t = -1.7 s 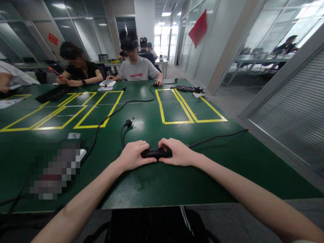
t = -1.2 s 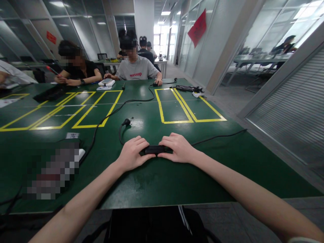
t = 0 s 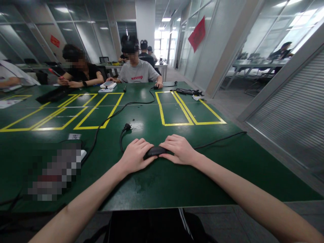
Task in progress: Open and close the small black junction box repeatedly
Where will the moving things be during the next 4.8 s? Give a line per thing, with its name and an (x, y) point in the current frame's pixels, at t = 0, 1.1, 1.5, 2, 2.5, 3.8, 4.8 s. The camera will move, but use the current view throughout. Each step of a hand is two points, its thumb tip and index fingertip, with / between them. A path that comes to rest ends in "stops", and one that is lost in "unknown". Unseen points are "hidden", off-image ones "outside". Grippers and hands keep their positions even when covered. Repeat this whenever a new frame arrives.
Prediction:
black junction box base: (156, 153) (173, 134) (209, 113) (208, 117) (205, 122) (204, 122) (202, 123)
black junction box lid: (156, 150) (173, 132) (209, 111) (208, 115) (205, 120) stops
green circuit board with black power cord: (156, 151) (173, 133) (209, 112) (208, 115) (205, 120) stops
left hand: (157, 156)/(155, 148) (155, 153)/(158, 142) (154, 154)/(157, 151) (154, 154)/(156, 152) (153, 155)/(156, 152) (153, 155)/(155, 154) (153, 155)/(155, 155)
right hand: (159, 156)/(159, 151) (170, 135)/(177, 135) (205, 113)/(209, 114) (203, 117)/(208, 116) (201, 121)/(204, 117) (200, 123)/(203, 122) (202, 124)/(205, 122)

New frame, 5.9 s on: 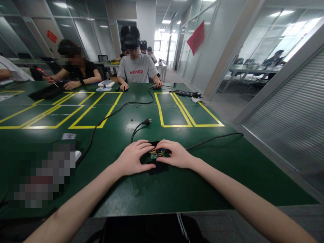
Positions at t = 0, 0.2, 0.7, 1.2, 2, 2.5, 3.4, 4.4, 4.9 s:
black junction box base: (158, 167) (158, 167) (158, 167) (158, 167) (158, 167) (158, 167) (155, 153) stops
green circuit board with black power cord: (157, 155) (158, 155) (157, 151) stops
left hand: (154, 166)/(156, 149) (154, 164)/(155, 146) (147, 151)/(150, 150) (147, 150)/(150, 146) (146, 149)/(148, 142) (147, 150)/(149, 149) (146, 150)/(147, 151) (145, 149)/(145, 151) (148, 153)/(147, 151)
right hand: (156, 160)/(154, 153) (157, 161)/(154, 153) (159, 155)/(155, 146) (155, 154)/(154, 146) (157, 151)/(153, 140) (164, 146)/(167, 150) (164, 148)/(163, 149) (164, 149)/(163, 151) (162, 143)/(158, 144)

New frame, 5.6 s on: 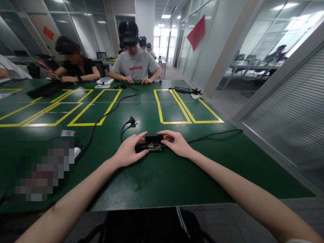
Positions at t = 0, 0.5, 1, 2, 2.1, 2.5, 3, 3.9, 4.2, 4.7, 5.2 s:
black junction box lid: (154, 139) (154, 145) (154, 145) (156, 150) (155, 151) (154, 148) (155, 148) (155, 149) (155, 150) (159, 149) (155, 148)
left hand: (146, 150)/(148, 133) (147, 152)/(149, 143) (148, 152)/(149, 144) (154, 156)/(150, 153) (155, 157)/(150, 153) (156, 151)/(150, 153) (154, 156)/(149, 148) (155, 156)/(144, 156) (155, 155)/(150, 151) (151, 154)/(159, 143) (155, 155)/(153, 147)
right hand: (161, 141)/(156, 135) (159, 149)/(161, 149) (160, 151)/(157, 147) (156, 158)/(156, 150) (156, 159)/(156, 150) (158, 154)/(152, 145) (157, 154)/(155, 147) (158, 155)/(157, 149) (158, 147)/(155, 149) (159, 143)/(161, 145) (159, 154)/(156, 148)

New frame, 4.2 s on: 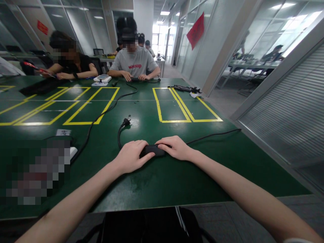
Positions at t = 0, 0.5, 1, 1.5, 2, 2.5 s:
black junction box base: (154, 153) (158, 152) (154, 151) (158, 156) (174, 124) (202, 117)
black junction box lid: (154, 149) (158, 149) (154, 148) (158, 152) (174, 121) (202, 114)
green circuit board with black power cord: (154, 151) (158, 150) (154, 149) (158, 154) (174, 123) (202, 115)
left hand: (154, 155)/(148, 150) (150, 153)/(158, 142) (154, 154)/(153, 146) (157, 159)/(155, 152) (150, 150)/(156, 137) (149, 150)/(151, 150)
right hand: (157, 147)/(154, 148) (158, 142)/(160, 144) (159, 153)/(155, 147) (160, 162)/(160, 152) (176, 123)/(180, 125) (198, 112)/(205, 116)

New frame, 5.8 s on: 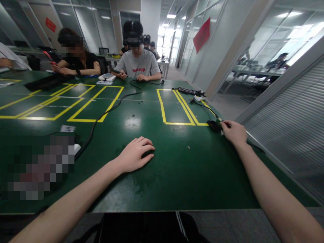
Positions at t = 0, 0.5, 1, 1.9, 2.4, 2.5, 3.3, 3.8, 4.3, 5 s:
black junction box base: (213, 126) (212, 126) (211, 126) (165, 172) stops
black junction box lid: (217, 123) (219, 122) (220, 122) (159, 138) stops
green circuit board with black power cord: (216, 124) (217, 124) (218, 123) (166, 163) (165, 158) (163, 157) (161, 156) (160, 152) (161, 153) (159, 150)
left hand: (153, 155)/(155, 152) (152, 155)/(154, 152) (153, 155)/(155, 152) (161, 163)/(160, 158) (161, 166)/(163, 156) (160, 165)/(162, 154) (159, 159)/(157, 155) (152, 152)/(155, 145) (155, 161)/(154, 148) (156, 163)/(152, 138)

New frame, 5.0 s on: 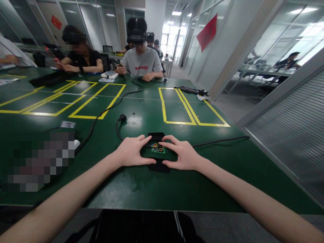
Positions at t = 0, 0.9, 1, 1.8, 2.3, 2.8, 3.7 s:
black junction box base: (159, 165) (159, 165) (159, 165) (160, 160) (158, 149) stops
green circuit board with black power cord: (158, 148) (156, 146) (155, 146) (159, 157) (157, 147) stops
left hand: (155, 162)/(152, 137) (151, 158)/(149, 134) (151, 157)/(149, 134) (149, 154)/(147, 156) (147, 148)/(148, 148) stops
right hand: (162, 163)/(158, 144) (164, 156)/(160, 141) (164, 155)/(160, 142) (172, 154)/(168, 155) (169, 148)/(166, 148) (169, 148)/(166, 147) (165, 151)/(165, 149)

